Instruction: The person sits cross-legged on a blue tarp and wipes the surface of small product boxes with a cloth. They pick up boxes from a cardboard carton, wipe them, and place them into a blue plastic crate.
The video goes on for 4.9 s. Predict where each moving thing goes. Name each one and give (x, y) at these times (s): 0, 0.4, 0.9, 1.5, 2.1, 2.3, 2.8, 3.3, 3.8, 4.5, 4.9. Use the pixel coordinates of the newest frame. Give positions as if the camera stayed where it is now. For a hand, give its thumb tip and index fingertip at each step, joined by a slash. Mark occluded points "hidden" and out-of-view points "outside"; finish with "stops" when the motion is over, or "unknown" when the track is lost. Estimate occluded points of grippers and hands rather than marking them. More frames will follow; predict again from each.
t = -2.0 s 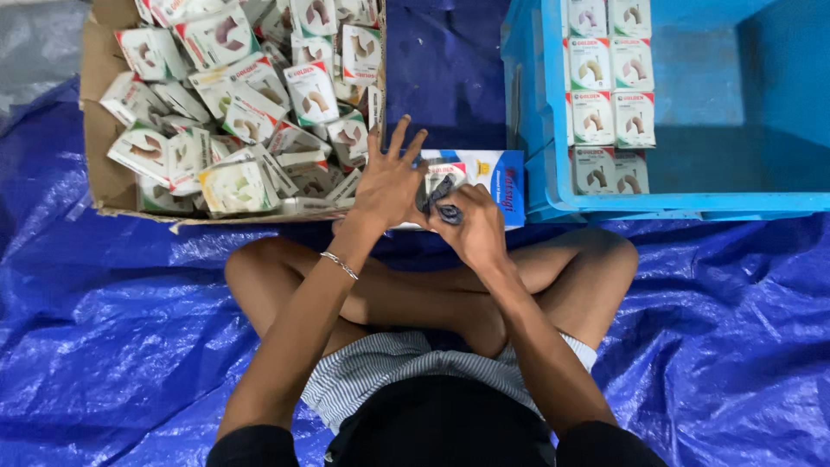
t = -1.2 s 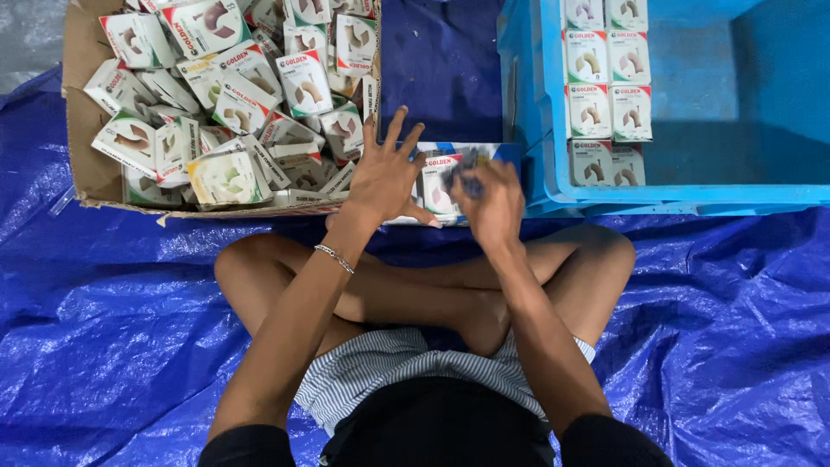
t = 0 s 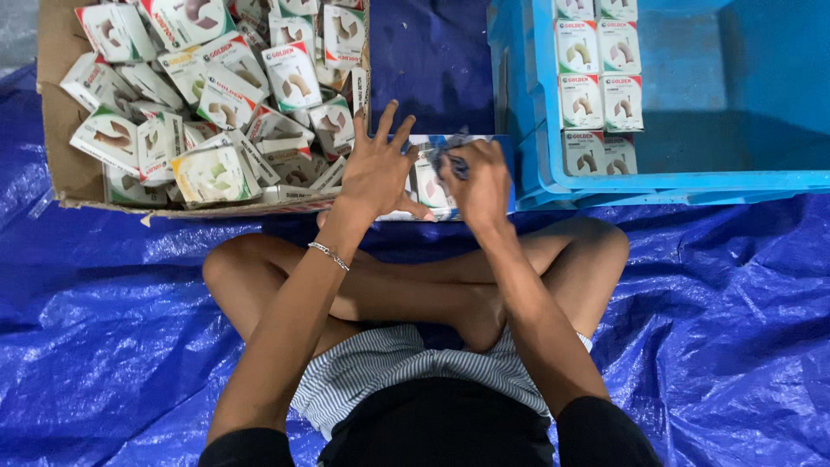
dark gray wiping cloth: (455, 161) (453, 193) (439, 197) (451, 193) (440, 197) (458, 163) (457, 181) (455, 191) (442, 197) (457, 184) (434, 190)
right hand: (442, 162)/(448, 159) (440, 202)/(450, 194) (427, 201)/(435, 200) (438, 200)/(442, 192) (424, 204)/(434, 197) (449, 161)/(452, 159) (448, 185)/(454, 180) (444, 195)/(452, 192) (426, 205)/(437, 200) (450, 187)/(457, 183) (422, 195)/(430, 194)

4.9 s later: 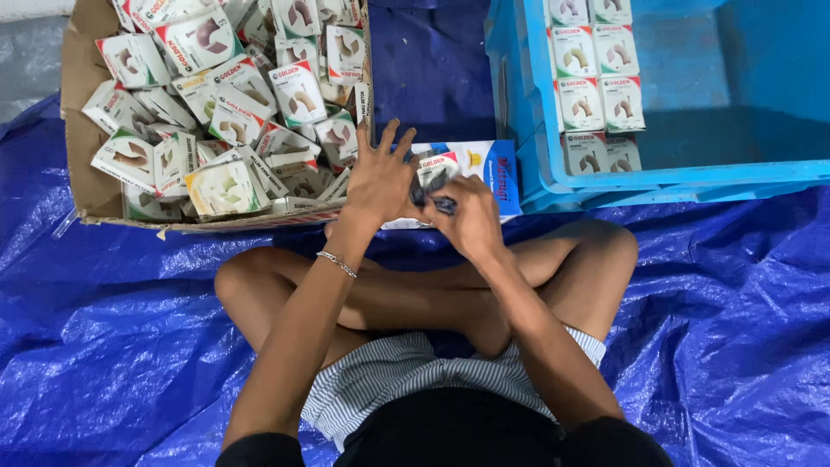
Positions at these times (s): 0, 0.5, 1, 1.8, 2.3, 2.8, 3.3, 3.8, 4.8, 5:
dark gray wiping cloth: (436, 197) (436, 175) (452, 166) (462, 190) (466, 151) (462, 163) (438, 207) (432, 197) (447, 168) (441, 194)
left hand: (435, 214)/(414, 164) (436, 218)/(414, 164) (438, 219)/(415, 164) (450, 203)/(417, 166) (451, 182)/(412, 196) (434, 225)/(430, 148) (428, 218)/(421, 152) (431, 220)/(420, 156) stops
right hand: (425, 203)/(432, 201) (424, 176)/(428, 174) (445, 167)/(450, 162) (460, 220)/(458, 181) (460, 166)/(465, 145) (452, 177)/(464, 162) (432, 218)/(434, 205) (425, 204)/(422, 190) (440, 171)/(449, 164) (442, 193)/(450, 184)

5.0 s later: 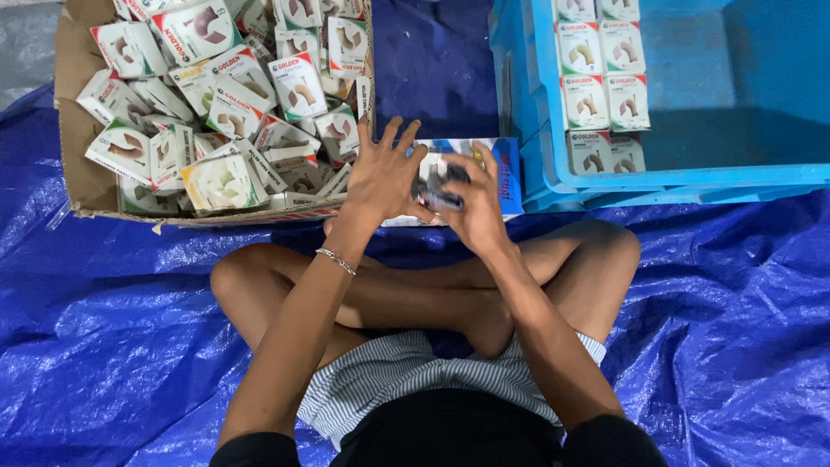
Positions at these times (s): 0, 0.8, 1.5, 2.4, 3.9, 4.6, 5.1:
dark gray wiping cloth: (444, 191) (466, 188) (469, 167) (442, 187) (476, 174) (478, 190) (481, 134)
right hand: (444, 189)/(453, 181) (455, 192)/(469, 185) (458, 175)/(473, 166) (430, 195)/(442, 191) (469, 177)/(482, 172) (466, 183)/(478, 186) (472, 120)/(477, 131)

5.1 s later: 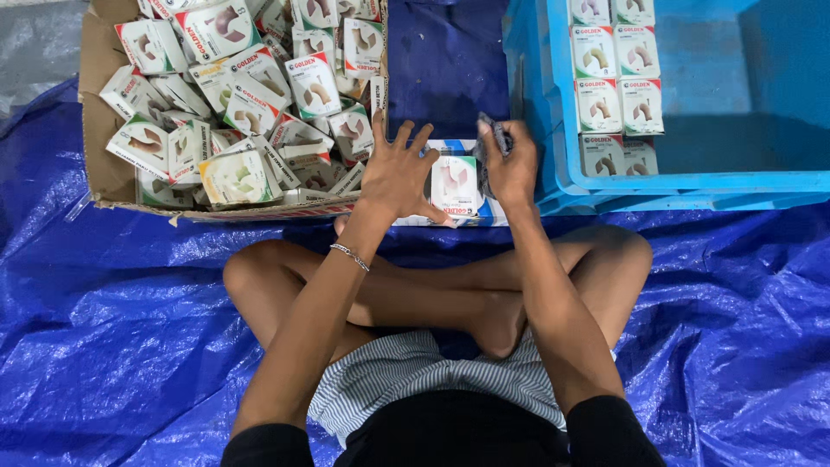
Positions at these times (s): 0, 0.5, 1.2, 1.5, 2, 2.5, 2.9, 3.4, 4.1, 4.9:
dark gray wiping cloth: (494, 136) (494, 179) (484, 159) (482, 173) (477, 151) (496, 203) (481, 168) (482, 206) (479, 197) (477, 200)
left hand: (452, 222)/(434, 156) (430, 218)/(432, 159) (447, 208)/(431, 165) (445, 204)/(429, 164) (438, 213)/(431, 166) (421, 175)/(429, 153) (445, 222)/(437, 164) stops
right hand: (486, 122)/(489, 133) (467, 172)/(487, 179) (467, 151)/(483, 150) (469, 169)/(487, 168) (465, 138)/(479, 142) (473, 189)/(491, 187) (462, 162)/(478, 160) (469, 194)/(485, 199) (456, 183)/(479, 189) (458, 196)/(475, 186)

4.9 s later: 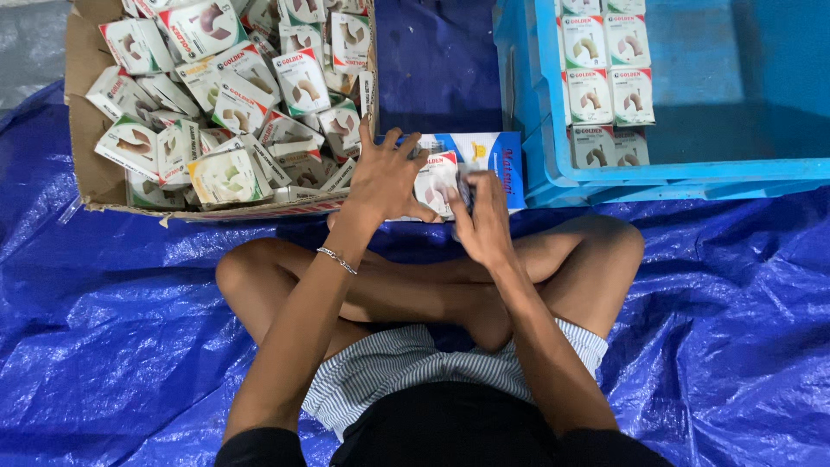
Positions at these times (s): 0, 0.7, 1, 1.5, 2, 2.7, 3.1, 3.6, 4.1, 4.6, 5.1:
dark gray wiping cloth: (467, 195) (459, 168) (446, 176) stops
white Golden box with pink picture: (437, 183) (421, 174) (423, 159) (539, 118) (652, 110) (648, 148) (640, 156) stops
left hand: (435, 217)/(425, 159) (414, 211)/(404, 140) (419, 201)/(405, 123) (521, 173)/(519, 74) (626, 160)/(630, 69) (618, 168)/(616, 155) (616, 158)/(615, 157) (612, 158)/(613, 161) (603, 165)/(597, 158) (625, 158)/(613, 116) (512, 107)/(517, 74)
right hand: (447, 191)/(464, 181) (448, 140)/(457, 125) (456, 140)/(454, 96) (558, 175)/(548, 72) (675, 152)/(654, 69) (659, 173)/(634, 133) (622, 167)/(631, 126) (645, 151)/(630, 125) (629, 155)/(654, 120) (626, 127)/(625, 134) (503, 95)/(504, 95)

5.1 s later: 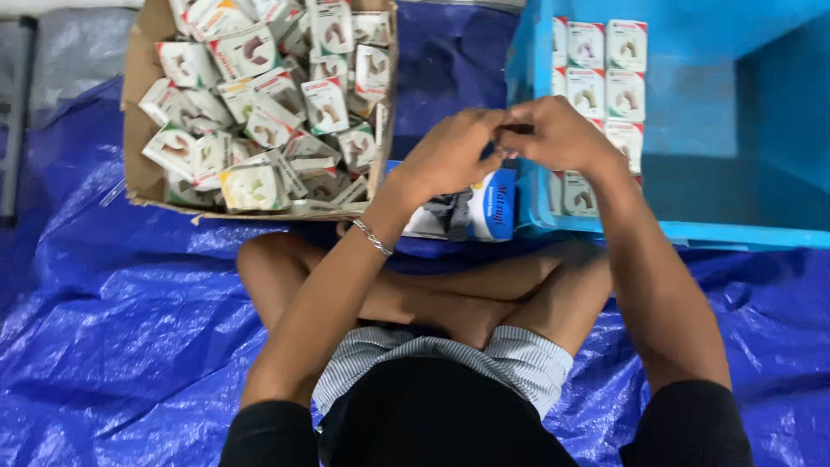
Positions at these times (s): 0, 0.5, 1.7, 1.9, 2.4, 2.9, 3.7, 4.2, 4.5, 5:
dark gray wiping cloth: (447, 208) (447, 208) (447, 208) (447, 208) (447, 208) (466, 187) (426, 195) (447, 186) (429, 209) (440, 188)
white Golden box with brown picture: (326, 105) (326, 105) (334, 100) (355, 109) (423, 173) (432, 191) (427, 201) (435, 201) (433, 195) (429, 201)
left hand: (500, 156)/(507, 128) (353, 135)/(350, 118) (336, 135)/(320, 59) (356, 146)/(343, 68) (410, 208)/(416, 136) (423, 223)/(424, 164) (420, 220)/(412, 170) (427, 226)/(419, 170) stops
right hand: (495, 143)/(497, 142) (356, 135)/(354, 121) (344, 134)/(328, 63) (362, 143)/(345, 54) (435, 210)/(448, 160) (483, 191)/(463, 177) (422, 201)/(421, 178) (450, 189)/(449, 175) (425, 205)/(422, 189) (439, 189)/(436, 173)

